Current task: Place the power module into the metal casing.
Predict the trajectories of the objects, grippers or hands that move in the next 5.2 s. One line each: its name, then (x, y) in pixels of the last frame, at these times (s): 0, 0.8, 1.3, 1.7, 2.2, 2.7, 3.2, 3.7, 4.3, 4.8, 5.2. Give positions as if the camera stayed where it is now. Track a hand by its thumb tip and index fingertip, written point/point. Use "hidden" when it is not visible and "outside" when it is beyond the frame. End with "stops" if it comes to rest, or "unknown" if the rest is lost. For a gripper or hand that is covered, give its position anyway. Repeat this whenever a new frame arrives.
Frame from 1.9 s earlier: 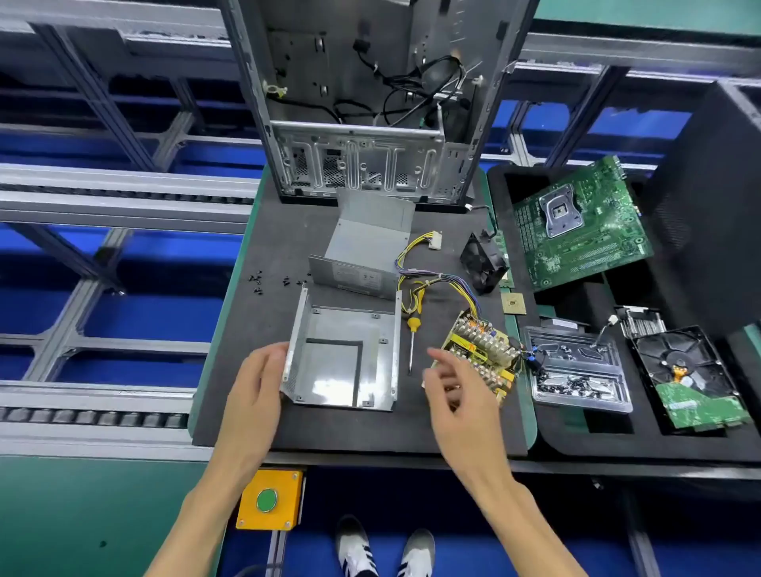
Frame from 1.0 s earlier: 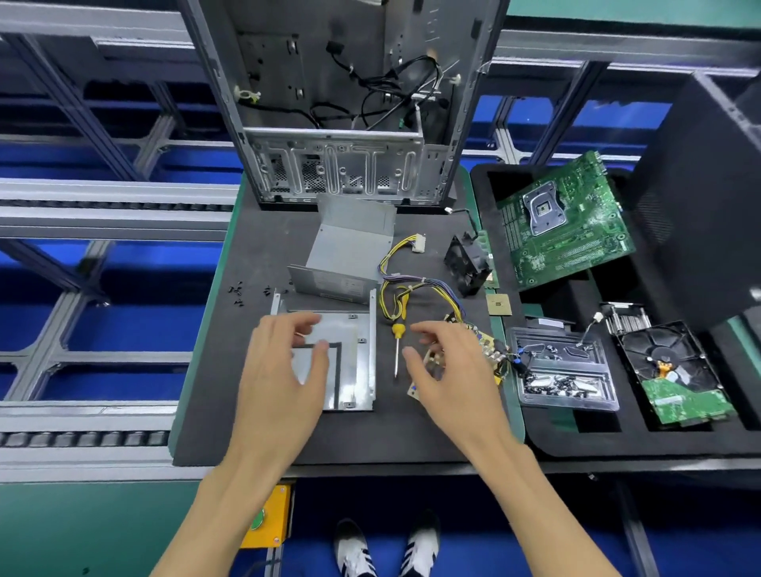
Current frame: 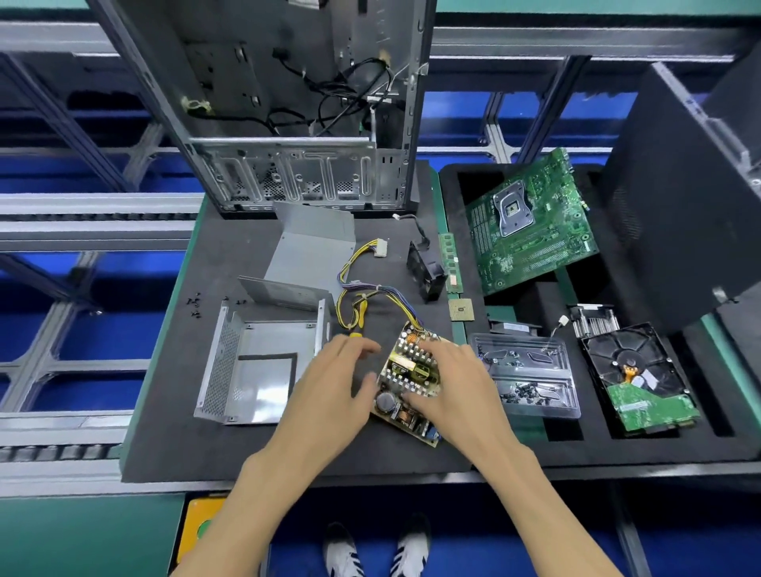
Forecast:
U-shaped metal casing base with vented sides: (264, 369) (264, 369) (251, 395) (257, 425) (133, 419) (133, 419) (133, 419) (133, 419) (133, 419) (242, 363) (292, 361)
power module circuit board with wires: (410, 381) (385, 329) (274, 316) (252, 338) (266, 350) (279, 362) (273, 364) (276, 369) (284, 368) (291, 367) (316, 383)
left hand: (373, 372)/(382, 347) (244, 346)/(231, 327) (211, 399)/(217, 369) (251, 407)/(239, 400) (211, 342)/(193, 320) (203, 336)/(198, 338) (191, 343)/(187, 345) (204, 341)/(198, 340) (202, 323)/(200, 327) (292, 311)/(292, 294) (337, 324)/(334, 303)
right hand: (405, 390)/(417, 336) (378, 354)/(400, 292) (283, 347)/(293, 274) (264, 368)/(257, 301) (271, 376)/(265, 312) (288, 382)/(269, 324) (283, 376)/(259, 323) (294, 382)/(269, 331) (291, 375)/(279, 326) (334, 319)/(345, 297) (344, 331)/(338, 323)

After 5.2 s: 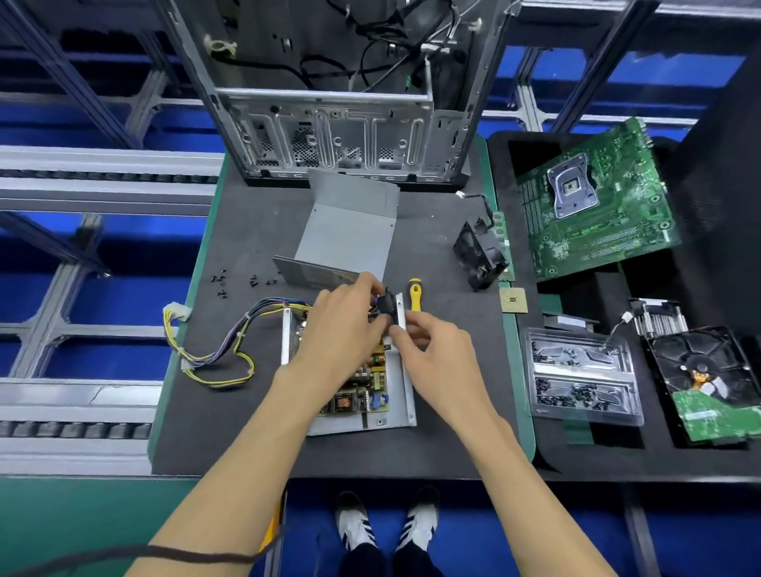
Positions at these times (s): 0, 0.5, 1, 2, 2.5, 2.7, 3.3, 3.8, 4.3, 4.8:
U-shaped metal casing base with vented sides: (397, 399) (351, 397) (320, 404) (354, 415) (353, 418) (363, 408) (367, 403) (341, 437) (341, 452) (410, 441)
power module circuit board with wires: (363, 381) (355, 389) (357, 392) (358, 395) (363, 396) (363, 398) (362, 398) (342, 370) (342, 373) (372, 401)
left hand: (383, 314)/(379, 290) (378, 320)/(380, 300) (385, 328)/(384, 304) (391, 330)/(388, 305) (392, 327)/(389, 304) (395, 330)/(391, 305) (378, 330)/(385, 285) (254, 324)/(274, 321) (288, 328)/(287, 330) (397, 346)/(395, 301)
right hand: (394, 324)/(386, 314) (399, 327)/(388, 329) (392, 328)/(381, 319) (397, 334)/(399, 309) (397, 337)/(408, 310) (408, 331)/(396, 322) (385, 324)/(392, 293) (392, 319)/(388, 299) (395, 322)/(395, 300) (425, 337)/(413, 322)

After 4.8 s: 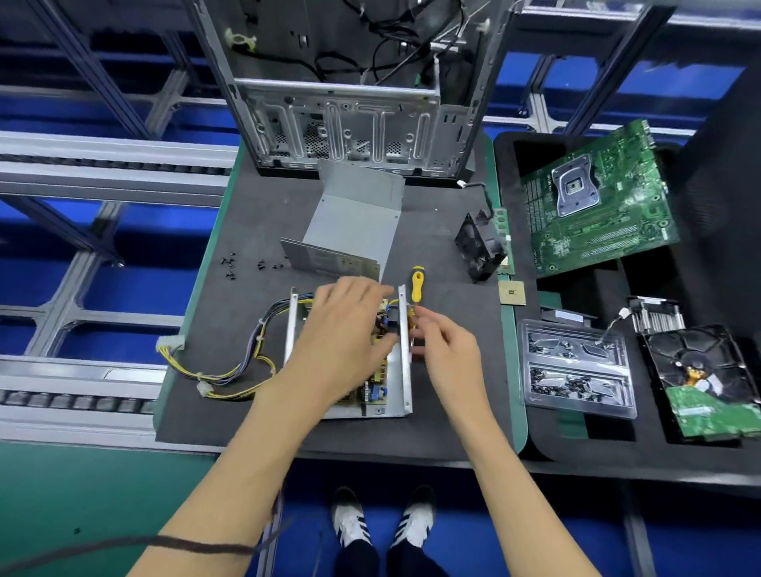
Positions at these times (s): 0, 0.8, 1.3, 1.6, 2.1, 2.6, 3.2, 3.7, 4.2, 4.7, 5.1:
power module circuit board with wires: (369, 378) (358, 380) (361, 378) (359, 373) (360, 376) (371, 378) (349, 354) (344, 351) (339, 354) (362, 359) (357, 359)
left hand: (395, 327)/(395, 283) (386, 332)/(395, 308) (387, 325)/(392, 304) (394, 319)/(395, 302) (390, 332)/(395, 310) (392, 327)/(405, 299) (439, 329)/(398, 311) (408, 316)/(394, 332) (425, 309)/(395, 321) (371, 389)/(361, 291) (365, 381)/(361, 301)
right hand: (422, 320)/(412, 308) (400, 338)/(403, 311) (405, 334)/(402, 313) (404, 336)/(398, 319) (403, 337)/(397, 317) (404, 340)/(394, 324) (429, 326)/(405, 327) (423, 323)/(401, 329) (427, 307)/(406, 330) (397, 320)/(406, 296) (404, 319)/(398, 307)

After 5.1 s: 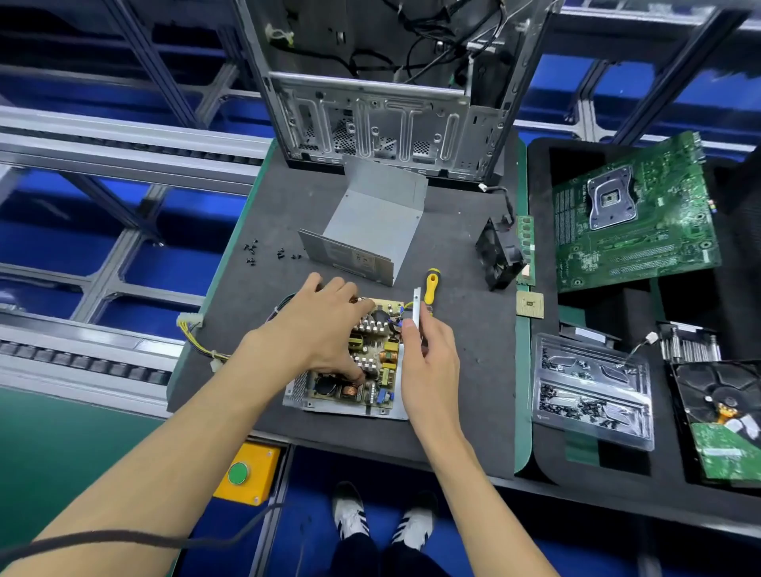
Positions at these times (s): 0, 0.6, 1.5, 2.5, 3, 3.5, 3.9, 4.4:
left hand: (368, 377)/(372, 298) (368, 373)/(363, 316) (363, 378)/(353, 330) (361, 378)/(351, 328) (361, 379)/(354, 327) (363, 378)/(352, 327) (365, 379)/(352, 329) (363, 381)/(360, 318)

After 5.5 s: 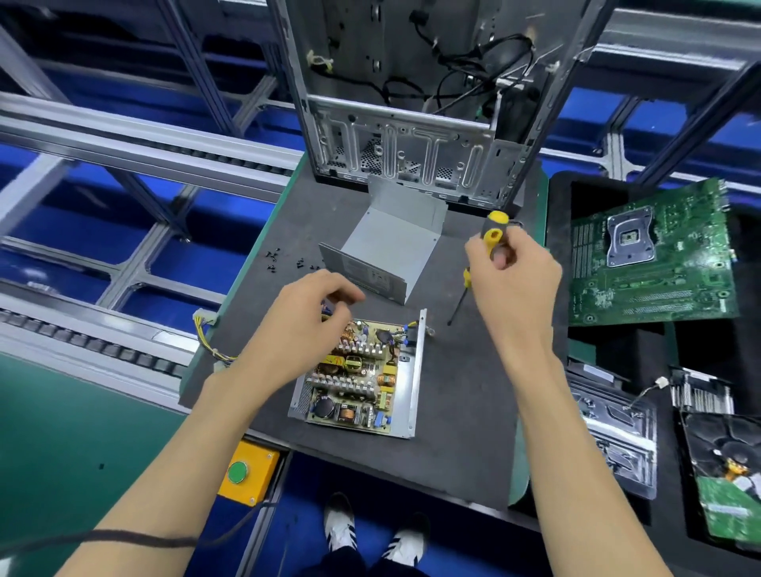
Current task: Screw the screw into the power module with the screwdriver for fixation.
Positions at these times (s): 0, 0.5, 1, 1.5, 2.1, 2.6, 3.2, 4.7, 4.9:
yellow and black screwdriver: (480, 256) (367, 232) (345, 241) (361, 246) (392, 286) (408, 294) (402, 307) (424, 422) (411, 427)
small black screw: hidden hidden hidden hidden (330, 237) (339, 247) (338, 256) (345, 460) (349, 466)
left hand: (340, 303)/(364, 298) (272, 260)/(283, 256) (312, 259)/(313, 262) (303, 216)/(307, 213) (322, 241)/(330, 234) (330, 248)/(341, 242) (329, 243)/(341, 251) (340, 425)/(350, 384) (340, 425)/(350, 386)
right hand: (478, 243)/(493, 269) (381, 254)/(369, 235) (341, 242)/(340, 248) (358, 247)/(355, 253) (391, 287)/(386, 294) (408, 297)/(405, 303) (395, 318)/(401, 332) (419, 418)/(419, 431) (401, 428)/(408, 441)

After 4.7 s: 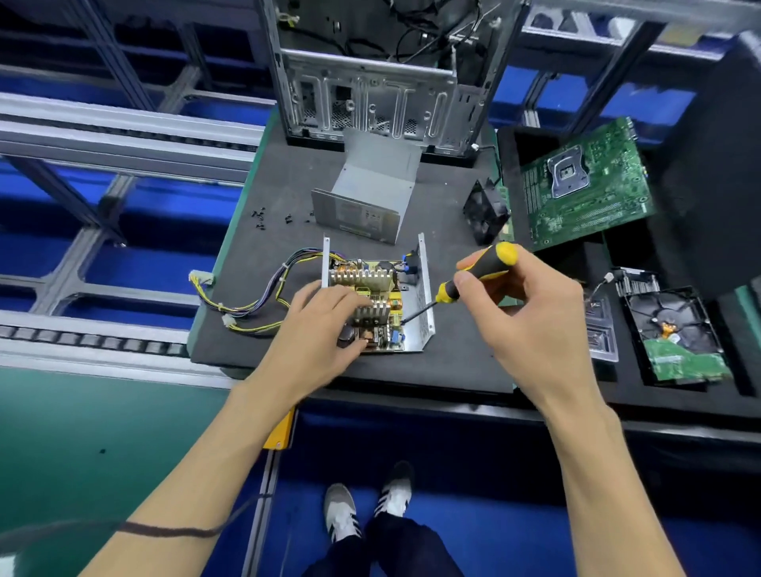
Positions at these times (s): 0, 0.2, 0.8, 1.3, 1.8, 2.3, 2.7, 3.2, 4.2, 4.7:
yellow and black screwdriver: (461, 282) (441, 305) (438, 312) (437, 314) (431, 307) (413, 300) (408, 295) (412, 291) (420, 287) (412, 288)
small black screw: (402, 324) (395, 345) (400, 346) (398, 345) (401, 347) hidden hidden hidden hidden hidden
left hand: (365, 341)/(368, 304) (364, 342)/(368, 305) (365, 332)/(367, 305) (367, 331)/(367, 304) (368, 334)/(369, 305) (425, 300)/(408, 287) (401, 301)/(426, 282) (419, 301)/(430, 285) (426, 295)/(428, 277) (407, 299)/(427, 291)
right hand: (460, 274)/(463, 281) (437, 302)/(444, 312) (433, 312)/(437, 317) (429, 315)/(432, 318) (409, 313)/(435, 320) (398, 311)/(428, 316) (397, 314)/(403, 312) (401, 312)/(399, 296) (405, 310)/(426, 308) (401, 311)/(402, 299)

